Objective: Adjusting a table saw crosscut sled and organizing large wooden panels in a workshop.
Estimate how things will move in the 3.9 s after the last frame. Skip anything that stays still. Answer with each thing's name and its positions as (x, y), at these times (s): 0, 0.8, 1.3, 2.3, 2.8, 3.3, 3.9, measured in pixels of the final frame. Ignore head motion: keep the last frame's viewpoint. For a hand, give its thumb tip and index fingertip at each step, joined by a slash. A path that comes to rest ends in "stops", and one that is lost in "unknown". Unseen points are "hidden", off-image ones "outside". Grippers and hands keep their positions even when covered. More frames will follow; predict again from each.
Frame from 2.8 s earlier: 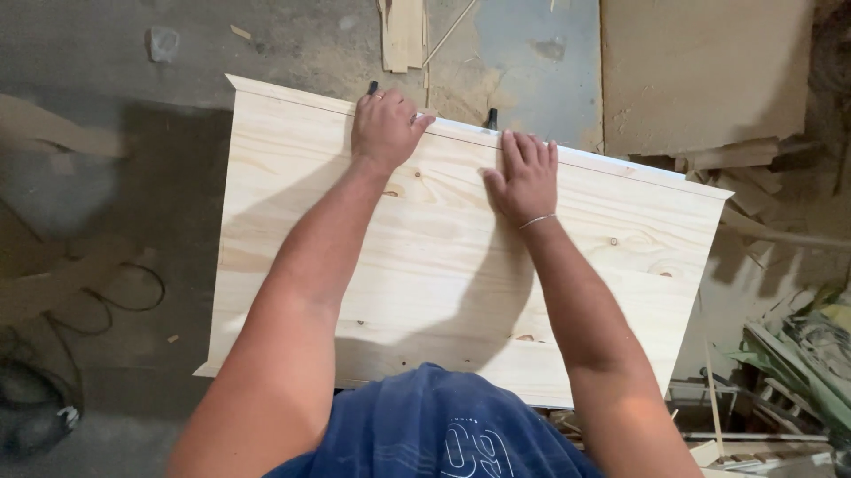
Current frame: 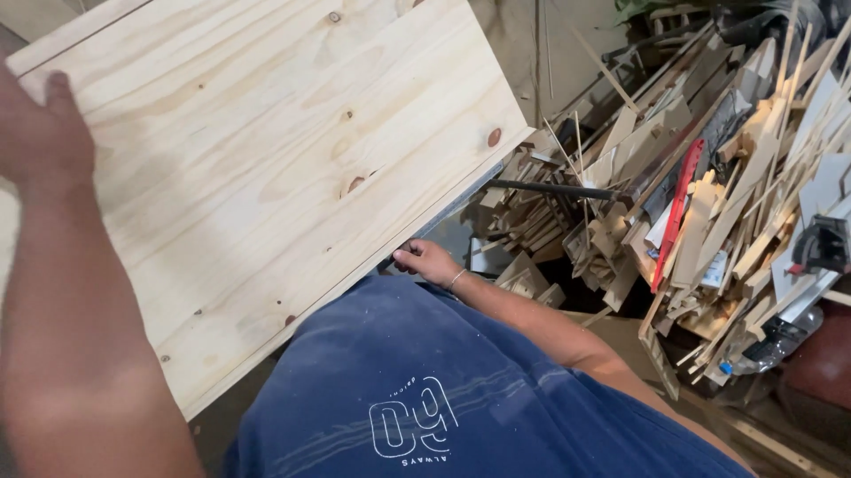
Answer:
large pine panel with edge trim: hidden (279, 210) (259, 244) (238, 278) (233, 271) (233, 252) (337, 141)
right hand: (394, 253)/(403, 262) (368, 280)/(332, 253) (367, 281)/(329, 253) (363, 290)/(324, 263) (372, 280)/(330, 257) (358, 282)/(322, 261) (378, 250)/(355, 240)

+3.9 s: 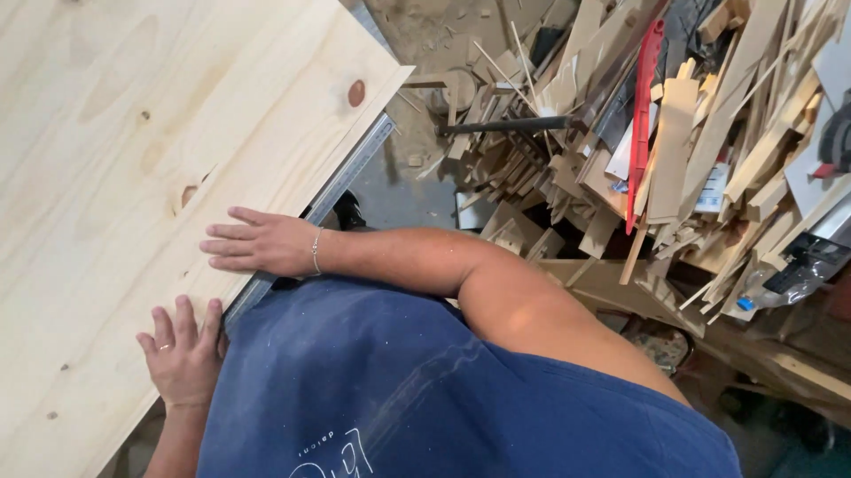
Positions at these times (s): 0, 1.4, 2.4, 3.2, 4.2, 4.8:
large pine panel with edge trim: (140, 159) (112, 250) (87, 294) (1, 293) outside (27, 275)
left hand: (220, 320)/(213, 301) (215, 320)/(217, 300) (174, 373)/(176, 361) (170, 379)/(160, 365) (146, 349)/(125, 313) (155, 326)/(108, 330)
right hand: (245, 267)/(211, 263) (275, 256)/(247, 267) (248, 279)/(231, 282) (164, 291)/(142, 272) outside outside

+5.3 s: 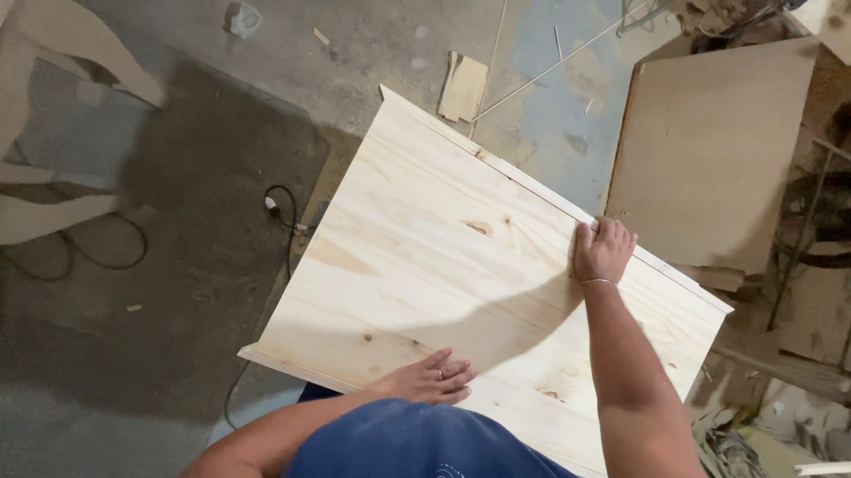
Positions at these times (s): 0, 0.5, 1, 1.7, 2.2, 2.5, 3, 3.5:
large pine panel with edge trim: (472, 299) (506, 298) (504, 320) stops
pair of mitered wooden strips: hidden outside outside outside outside outside (208, 312) (512, 402)
left hand: (446, 390)/(468, 388) (451, 408)/(470, 393) (376, 386)/(369, 350) outside outside unknown
right hand: (585, 225)/(593, 224) (587, 239)/(601, 224) (552, 273)/(575, 248) (389, 357)/(416, 331) (415, 364)/(439, 353) (442, 397)/(461, 389) (452, 394)/(468, 386) (534, 448)/(543, 445)

